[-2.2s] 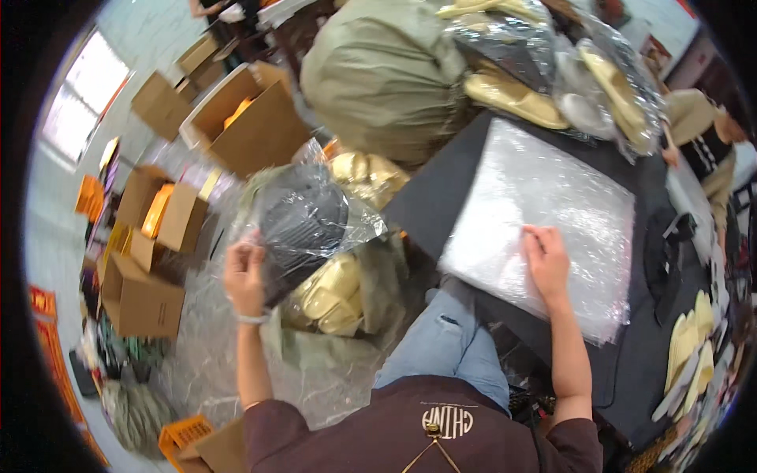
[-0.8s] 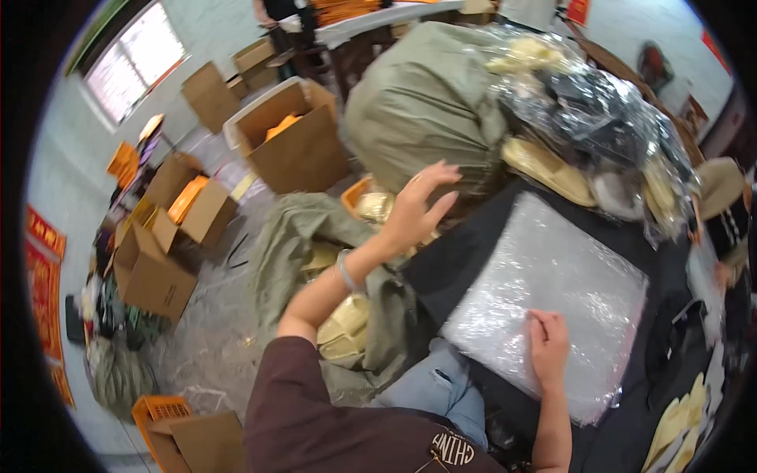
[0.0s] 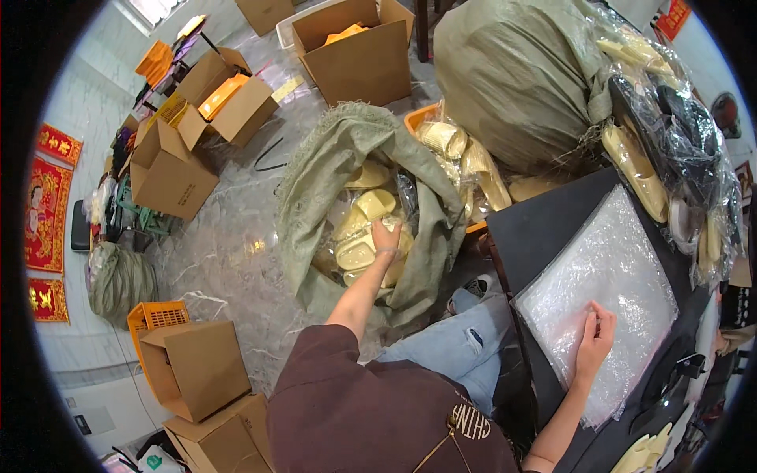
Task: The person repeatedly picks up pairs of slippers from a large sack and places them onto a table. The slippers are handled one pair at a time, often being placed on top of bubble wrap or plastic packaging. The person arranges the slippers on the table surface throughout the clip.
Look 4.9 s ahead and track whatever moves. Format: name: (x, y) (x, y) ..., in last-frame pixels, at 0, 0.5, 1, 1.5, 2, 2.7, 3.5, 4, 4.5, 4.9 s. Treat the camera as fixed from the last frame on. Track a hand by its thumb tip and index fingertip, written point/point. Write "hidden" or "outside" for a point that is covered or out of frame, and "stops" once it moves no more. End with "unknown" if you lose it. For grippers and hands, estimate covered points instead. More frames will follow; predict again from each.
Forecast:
bagged pair of black slippers: (407, 195) (416, 190) (359, 217) (382, 280) (389, 280) (432, 125) hidden (727, 212) (723, 274) (711, 277)
left hand: (400, 221)/(382, 216) (422, 202)/(409, 201) (330, 205)/(333, 204) (359, 265)/(358, 247) (368, 267)/(364, 254) (291, 109)/(307, 72) unknown

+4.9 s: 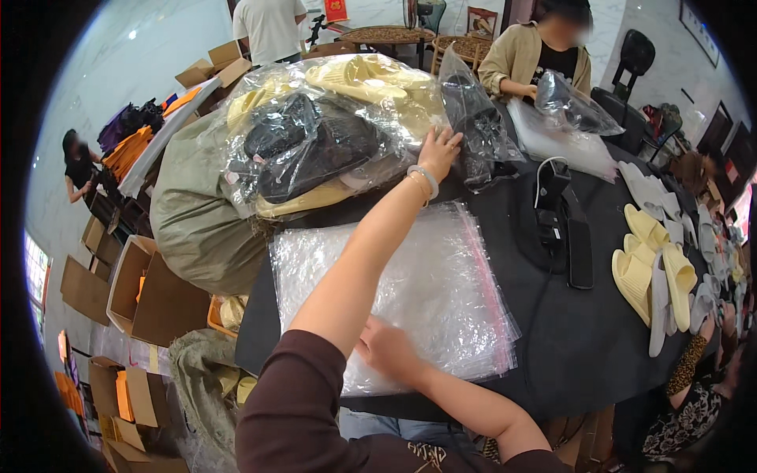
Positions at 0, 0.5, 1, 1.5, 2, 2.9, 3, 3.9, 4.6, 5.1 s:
bagged pair of yellow slippers: (256, 396) (256, 396) (256, 396) (256, 396) (256, 396) (256, 396) (256, 396) (264, 396) (263, 385) (215, 417)
pair of yellow slippers: (272, 411) (272, 411) (272, 411) (272, 411) (267, 409) (271, 404) (273, 409) (266, 425) (269, 403) (228, 456)
clear plastic slipper bag: hidden hidden (278, 412) (278, 412) (276, 409) (278, 404) (280, 409) (273, 423) (274, 401) (234, 452)
left hand: (447, 166)/(457, 150) (369, 274)/(379, 250) (275, 444)/(273, 442) (294, 426)/(305, 432) (272, 421)/(287, 422) (278, 412)/(289, 414) (279, 416)/(290, 418) (274, 431)/(282, 432) (277, 405)/(286, 407) (232, 462)/(234, 455)
right hand: (354, 338)/(353, 331) (354, 334)/(352, 331) (365, 324)/(356, 318) (367, 320)/(361, 314) (374, 323)/(369, 317) (374, 327)/(368, 320) (372, 326)/(365, 320) (362, 330)/(354, 324) stops

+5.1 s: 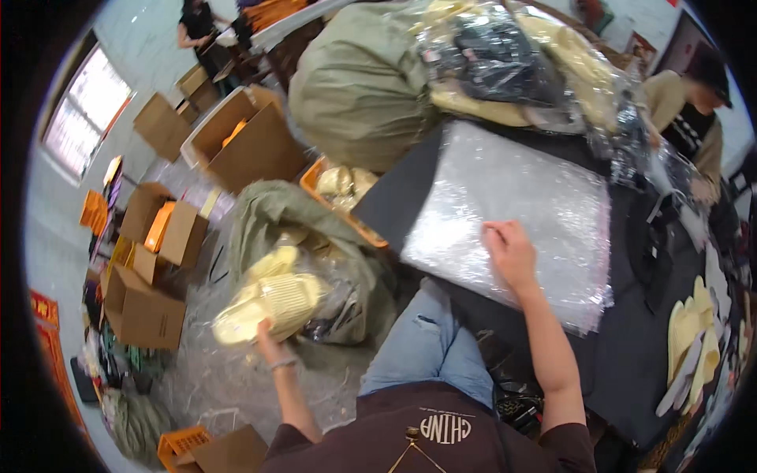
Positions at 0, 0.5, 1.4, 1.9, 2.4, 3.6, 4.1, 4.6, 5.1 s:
bagged pair of yellow slippers: (272, 266) (343, 4) (583, 24) (587, 56) stops
pair of yellow slippers: (272, 307) (255, 13) (574, 54) (569, 5) (543, 91) (555, 232) (537, 232) (530, 227) (543, 215)
clear plastic slipper bag: (274, 307) (261, 9) (579, 57) (575, 8) (543, 100) (564, 264) (547, 245) (538, 239) (549, 218)
left hand: (263, 318)/(267, 312) (161, 65)/(187, 44) (558, 40)/(548, 44) outside (530, 94)/(513, 74) (510, 259)/(510, 241) (517, 307)/(493, 267) (438, 193)/(425, 182) (437, 185)/(429, 186)
right hand: (494, 233)/(490, 227) (487, 234)/(484, 230) (483, 236)/(481, 232) (484, 232)/(482, 228) (536, 214)/(551, 188) (607, 206)/(594, 190) (619, 225)/(612, 220) (612, 267)/(599, 270) (650, 190)/(636, 182)

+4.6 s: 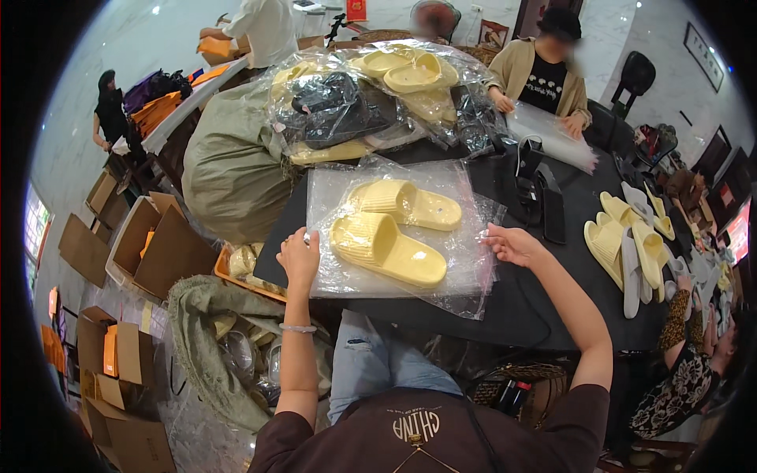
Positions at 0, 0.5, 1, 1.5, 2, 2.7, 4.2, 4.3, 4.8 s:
pair of yellow slippers: (394, 229) (394, 214) (392, 228) (382, 230) (388, 227) (514, 174) (435, 216) stops
clear plastic slipper bag: (408, 236) (404, 215) (404, 228) (396, 231) (403, 227) (400, 220) (385, 229) stops
left hand: (313, 235)/(302, 231) (307, 228)/(304, 232) (323, 279)/(315, 265) (314, 273)/(309, 262) (335, 272)/(321, 250) (356, 279)/(328, 253) (340, 206)/(320, 192) (324, 175)/(306, 170) (313, 178)/(307, 178)
right hand: (489, 227)/(482, 236) (478, 149)/(466, 149) (472, 192)/(461, 200) (471, 214)/(459, 210) (386, 238)/(387, 225) (535, 176)/(533, 161) (433, 202)/(447, 199) stops

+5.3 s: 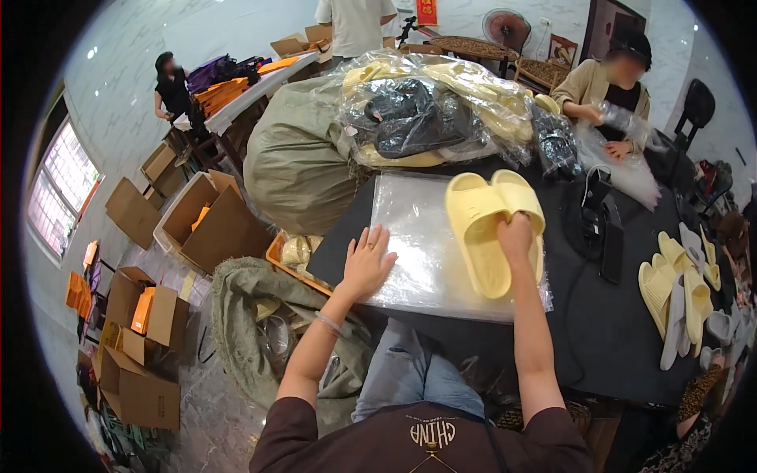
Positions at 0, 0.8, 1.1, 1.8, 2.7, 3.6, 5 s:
pair of yellow slippers: (496, 228) (490, 217) (515, 217) (479, 260) (505, 256) (621, 296) (652, 332)
right hand: (495, 216)/(502, 220) (489, 200)/(496, 202) (515, 200)/(524, 203) (479, 247)/(487, 247) (503, 243)/(517, 240) (625, 295)/(626, 284) (597, 253)/(597, 239)

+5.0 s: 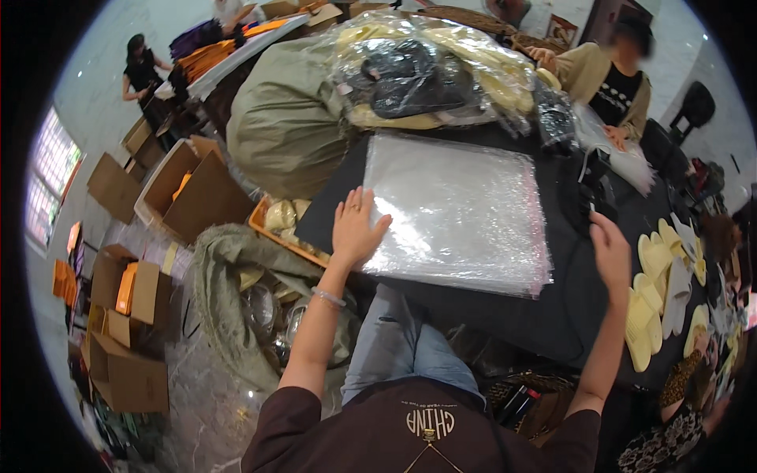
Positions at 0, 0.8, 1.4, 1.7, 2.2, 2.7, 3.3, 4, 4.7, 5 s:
bagged pair of light gray slippers: hidden (303, 327) (303, 327) (304, 326) (288, 325) (211, 338) (338, 183) (438, 196) (430, 198) (413, 193)
left hand: (387, 218)/(369, 191) (325, 239)/(314, 229) (307, 344)/(297, 355) (317, 343)/(317, 354) (295, 337)/(301, 339) (198, 318)/(204, 316) (231, 69)/(252, 63) (554, 277)/(563, 257) (341, 210)/(338, 213) (346, 218)/(344, 220)
right hand: (598, 231)/(598, 218) (419, 208)/(419, 214) (422, 210)/(422, 218) (424, 211)/(424, 219) (420, 212)/(419, 217) (401, 215)/(401, 211) (342, 335)/(353, 253) (544, 155)/(524, 158) (468, 227)/(464, 194) (426, 195)/(432, 173)

